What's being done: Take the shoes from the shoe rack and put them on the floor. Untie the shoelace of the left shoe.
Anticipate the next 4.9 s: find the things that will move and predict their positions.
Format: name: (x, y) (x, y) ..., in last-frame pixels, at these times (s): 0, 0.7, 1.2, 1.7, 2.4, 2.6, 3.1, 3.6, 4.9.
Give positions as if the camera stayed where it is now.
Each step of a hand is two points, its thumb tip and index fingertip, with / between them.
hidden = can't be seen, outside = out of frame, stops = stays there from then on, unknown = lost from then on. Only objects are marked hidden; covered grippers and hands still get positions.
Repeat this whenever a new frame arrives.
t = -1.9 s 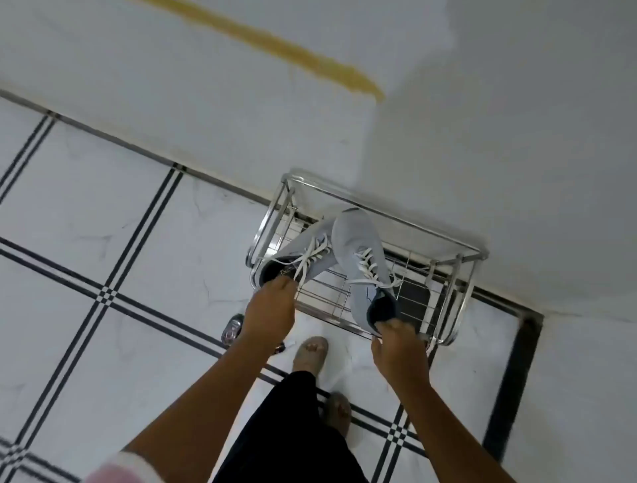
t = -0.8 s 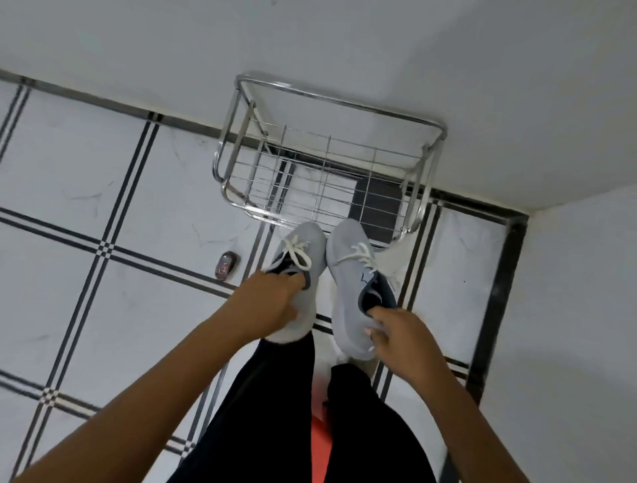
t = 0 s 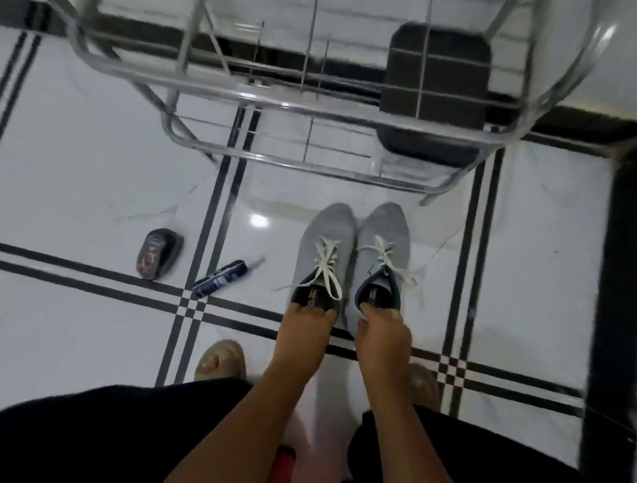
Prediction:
grey sneaker (left-foot): (322, 264) (312, 299) (299, 348) (299, 350) (300, 353) (300, 355) (293, 360) (296, 356) (291, 362)
grey sneaker (right-foot): (379, 264) (368, 308) (359, 365) stops
white shoelace: (325, 264) (315, 302) (300, 350) (301, 343) (304, 340) (305, 338) (295, 351) (298, 344) (292, 348)
left hand: (309, 355)/(323, 341) (305, 361)/(312, 350) (283, 369)/(286, 363) (276, 359)/(271, 356) (295, 350)/(296, 348) (295, 350)/(294, 351) (250, 348)/(247, 356) (291, 356)/(284, 347) (233, 340)/(239, 339)
right hand: (364, 332)/(361, 315) (362, 349)/(355, 323) (328, 361)/(322, 360) (307, 330)/(301, 335) (341, 365)/(335, 377) (340, 359)/(330, 348) (370, 345)/(360, 351) (300, 371)/(308, 380) (315, 373)/(315, 382)

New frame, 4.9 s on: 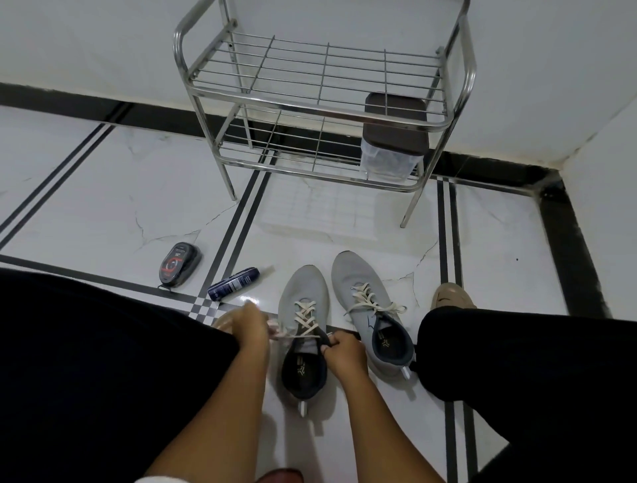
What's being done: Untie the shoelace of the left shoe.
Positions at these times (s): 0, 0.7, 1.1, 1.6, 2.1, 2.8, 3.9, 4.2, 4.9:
left hand: (251, 311)/(255, 312) (256, 305)/(236, 312) (286, 338)/(286, 343) (286, 338)/(287, 341) (288, 337)/(291, 338) (309, 329)/(309, 320) (308, 324)/(299, 315) (301, 326)/(295, 331) (285, 336)/(285, 335)
right hand: (326, 347)/(326, 351) (322, 345)/(326, 343) (311, 332)/(311, 342) (306, 327)/(303, 336) (305, 336)/(307, 339) (313, 362)/(318, 351) (322, 353)/(316, 351) (324, 353)/(316, 350) (300, 332)/(304, 335)

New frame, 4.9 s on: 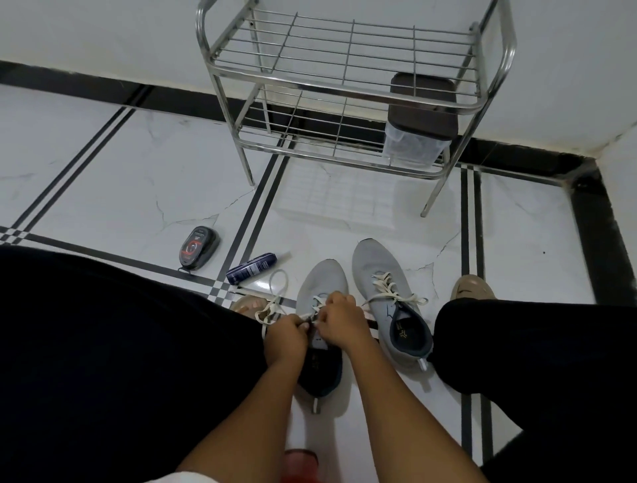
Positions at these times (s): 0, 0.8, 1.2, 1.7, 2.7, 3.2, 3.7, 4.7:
grey sneaker (left-foot): (321, 329) (326, 335) (325, 337) (326, 337) (325, 337) (323, 337) (325, 339) (328, 344)
white shoelace: (317, 309) (331, 315) (328, 315) (328, 309) (335, 315) (327, 318) (326, 319) (321, 320)
left hand: (302, 322)/(302, 321) (306, 323)/(306, 325) (304, 325)/(303, 326) (324, 320)/(323, 310) (323, 305)/(320, 296) (308, 292)/(303, 299) (283, 301)/(264, 299) (307, 325)/(307, 331)
right hand: (317, 319)/(321, 321) (375, 273)/(371, 281) (364, 288)/(358, 293) (330, 353)/(339, 343) (342, 341)/(342, 341) (341, 343)/(340, 343) (337, 345)/(340, 348) (337, 316)/(329, 319)

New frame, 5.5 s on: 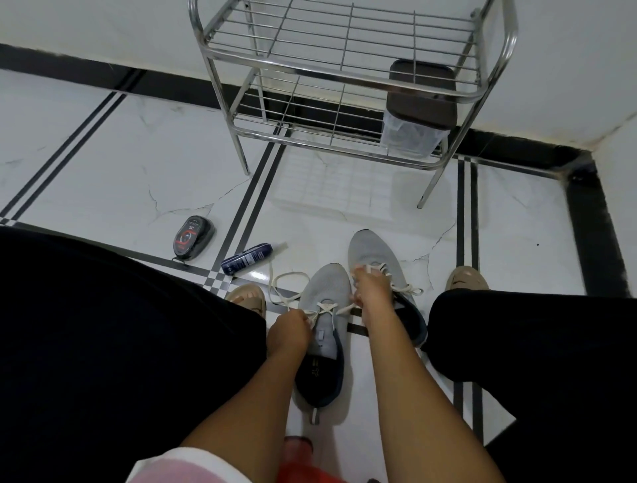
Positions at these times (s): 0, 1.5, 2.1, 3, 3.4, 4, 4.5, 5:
white shoelace: (326, 310) (322, 310) (321, 307) (326, 305) (322, 304) (311, 301) (310, 307) (331, 307)
left hand: (302, 319)/(304, 324) (295, 274)/(285, 276) (296, 267)/(290, 266) (307, 291)/(312, 295) (298, 295)/(291, 271) (309, 310)/(311, 313) (312, 312)/(311, 316) (313, 312)/(316, 321)
right hand: (358, 270)/(355, 276) (339, 342)/(339, 336) (337, 341)/(336, 336) (335, 339)/(335, 335) (335, 339)/(338, 336) (319, 306)/(323, 307) (321, 313)/(320, 315) (385, 267)/(374, 268)

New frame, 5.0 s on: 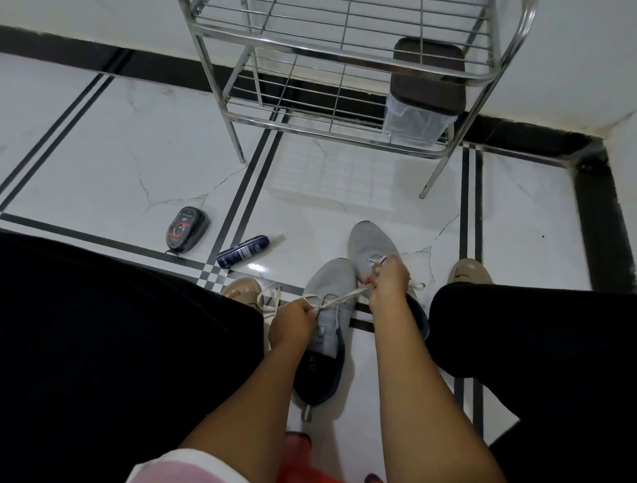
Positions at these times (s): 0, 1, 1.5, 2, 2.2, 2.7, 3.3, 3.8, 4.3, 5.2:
white shoelace: (330, 303) (315, 313) (322, 310) (333, 305) (336, 305) (334, 310) (315, 305) (334, 309) stops
left hand: (312, 308)/(315, 316) (313, 312)/(312, 320) (307, 315)/(308, 322) (321, 308)/(325, 302) (323, 310)/(323, 302) (322, 299)/(318, 300) (283, 294)/(291, 294) (330, 302)/(324, 304) (321, 300)/(321, 296) (331, 309)/(330, 305)
right hand: (387, 262)/(375, 262) (329, 314)/(327, 312) (358, 289)/(348, 292) (362, 287)/(367, 281) (328, 345)/(338, 338) (338, 333)/(344, 332) (339, 335)/(344, 332) (336, 328)/(343, 327) (337, 337)/(338, 333) (338, 338)/(337, 333)

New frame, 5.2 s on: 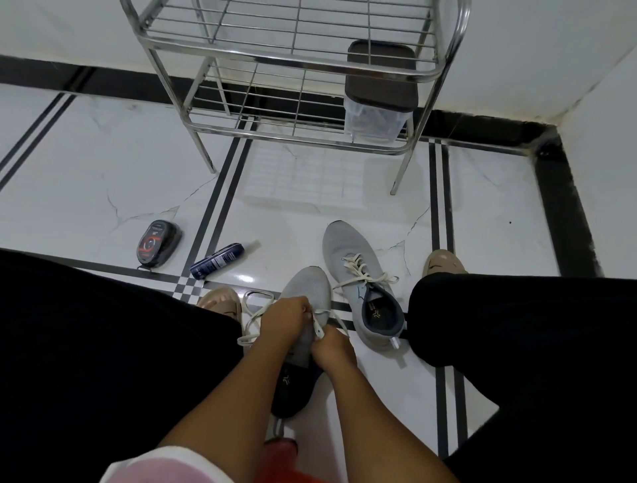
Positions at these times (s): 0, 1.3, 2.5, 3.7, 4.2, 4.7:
white shoelace: (310, 314) (255, 305) (289, 311) (312, 274) (318, 276) (314, 271)
left hand: (309, 310)/(308, 307) (293, 323)/(291, 321) (277, 295)/(259, 285) (297, 314)/(296, 313) (292, 317)/(296, 324) (292, 320)/(295, 326)
right hand: (316, 338)/(316, 334) (313, 335)/(312, 335) (324, 310)/(330, 312) (330, 281)/(325, 280) (323, 297)/(328, 293) (317, 291)/(319, 293)

